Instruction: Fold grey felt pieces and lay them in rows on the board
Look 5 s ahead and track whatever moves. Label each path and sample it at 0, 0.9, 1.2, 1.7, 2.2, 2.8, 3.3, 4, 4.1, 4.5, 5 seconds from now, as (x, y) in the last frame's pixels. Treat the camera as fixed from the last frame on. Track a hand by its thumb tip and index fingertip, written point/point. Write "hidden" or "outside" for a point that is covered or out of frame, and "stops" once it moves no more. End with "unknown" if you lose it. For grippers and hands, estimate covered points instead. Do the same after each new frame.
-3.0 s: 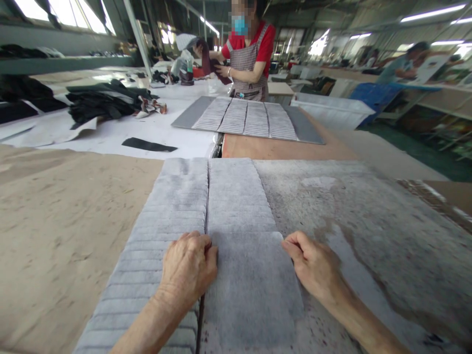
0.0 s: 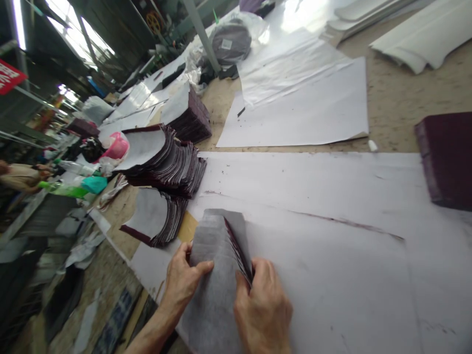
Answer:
stack of grey felt pieces: (218, 280) (336, 283) (334, 293) (336, 300) (338, 299) (341, 297) (338, 296) (333, 290) (332, 287) (335, 283) (337, 289)
left hand: (212, 259)/(200, 250) (285, 259)/(279, 235) (292, 267)/(290, 253) (288, 260)/(276, 267) (286, 259)/(273, 267) (284, 258)/(280, 242) (283, 256)/(272, 261) (281, 259)/(268, 265) (281, 259)/(267, 254) (291, 248)/(279, 227) (295, 257)/(298, 245)
right hand: (248, 270)/(248, 266) (397, 309)/(423, 291) (408, 311)/(399, 295) (429, 320)/(422, 339) (423, 322)/(421, 341) (421, 321)/(426, 307) (404, 311)/(416, 322) (410, 313)/(426, 342) (416, 315)/(435, 331) (438, 300)/(442, 285) (410, 292)/(403, 267)

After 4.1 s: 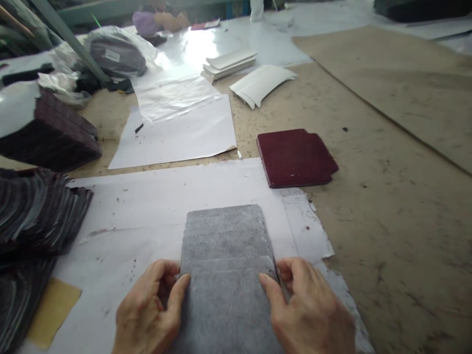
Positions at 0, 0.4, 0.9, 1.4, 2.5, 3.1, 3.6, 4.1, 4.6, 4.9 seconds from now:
stack of grey felt pieces: (226, 280) (228, 276) (228, 280) (228, 278) (227, 274) (229, 265) (226, 274) (227, 277) (227, 276) (225, 280)
left hand: (186, 278)/(175, 279) (190, 261)/(179, 244) (199, 268)/(198, 254) (190, 269)/(180, 281) (188, 270)/(190, 256) (186, 269)/(185, 252) (189, 264)/(179, 276) (189, 266)/(175, 280) (191, 266)/(180, 251) (191, 264)/(181, 251)
right hand: (270, 269)/(280, 274) (273, 252)/(273, 240) (264, 254)/(258, 238) (264, 260)/(271, 261) (268, 256)/(267, 254) unknown

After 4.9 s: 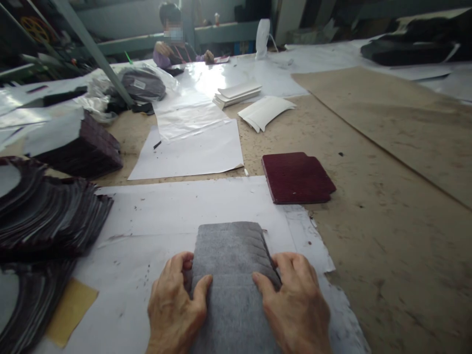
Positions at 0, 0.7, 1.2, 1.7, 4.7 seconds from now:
stack of grey felt pieces: (233, 289) (229, 280) (230, 284) (246, 287) hidden
left hand: (201, 273)/(192, 259) (202, 272)/(192, 260) (203, 273)/(193, 259) (211, 270)/(209, 253) unknown
right hand: (264, 271)/(274, 266) (269, 273)/(265, 256) (265, 270)/(266, 276) (280, 277)/(279, 282) unknown

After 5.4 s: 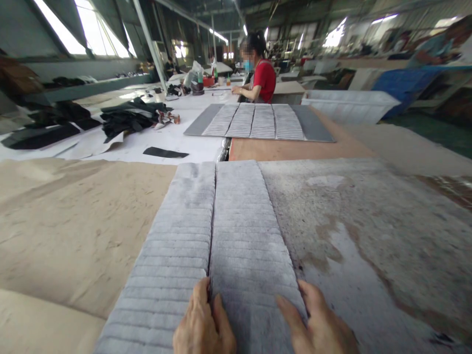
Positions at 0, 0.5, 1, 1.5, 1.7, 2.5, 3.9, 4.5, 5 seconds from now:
stack of grey felt pieces: (257, 300) (258, 298) (257, 300) (259, 308) (260, 313) (260, 315) (247, 324) (251, 339) (255, 348)
left hand: (209, 294)/(206, 279) (210, 296)/(204, 277) (208, 297)/(203, 279) (216, 302)/(212, 279) (222, 291)/(227, 263) (214, 261)/(214, 274) outside/(215, 317) (216, 316)/(219, 281) (219, 323)/(226, 292)

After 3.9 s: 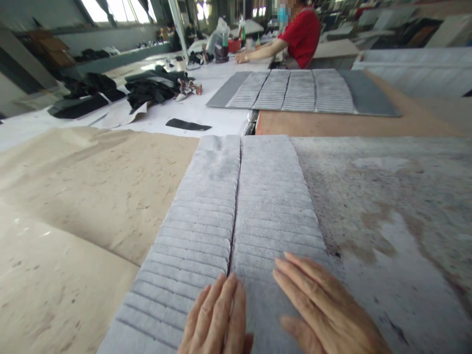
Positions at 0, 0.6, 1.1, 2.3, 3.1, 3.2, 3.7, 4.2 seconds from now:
stack of grey felt pieces: (274, 298) (280, 313) (284, 322) (287, 314) (287, 318) (286, 319) (284, 325) (286, 334)
left hand: (235, 317)/(241, 285) (242, 284)/(245, 253) (244, 291)/(252, 265) (237, 271)/(240, 272) (234, 264)/(234, 266) (237, 273)/(239, 259) (239, 286)/(234, 287) (233, 280)/(232, 293)
right hand: (283, 311)/(274, 274) (309, 290)/(300, 266) (318, 296)/(313, 275) (316, 287)/(336, 298) (334, 288)/(345, 300) (338, 298)/(343, 285) (323, 296)/(337, 309) (331, 296)/(350, 330)

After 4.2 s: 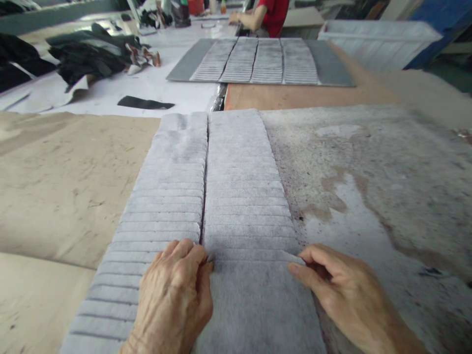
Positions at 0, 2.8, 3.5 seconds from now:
left hand: (203, 261)/(204, 274) outside outside

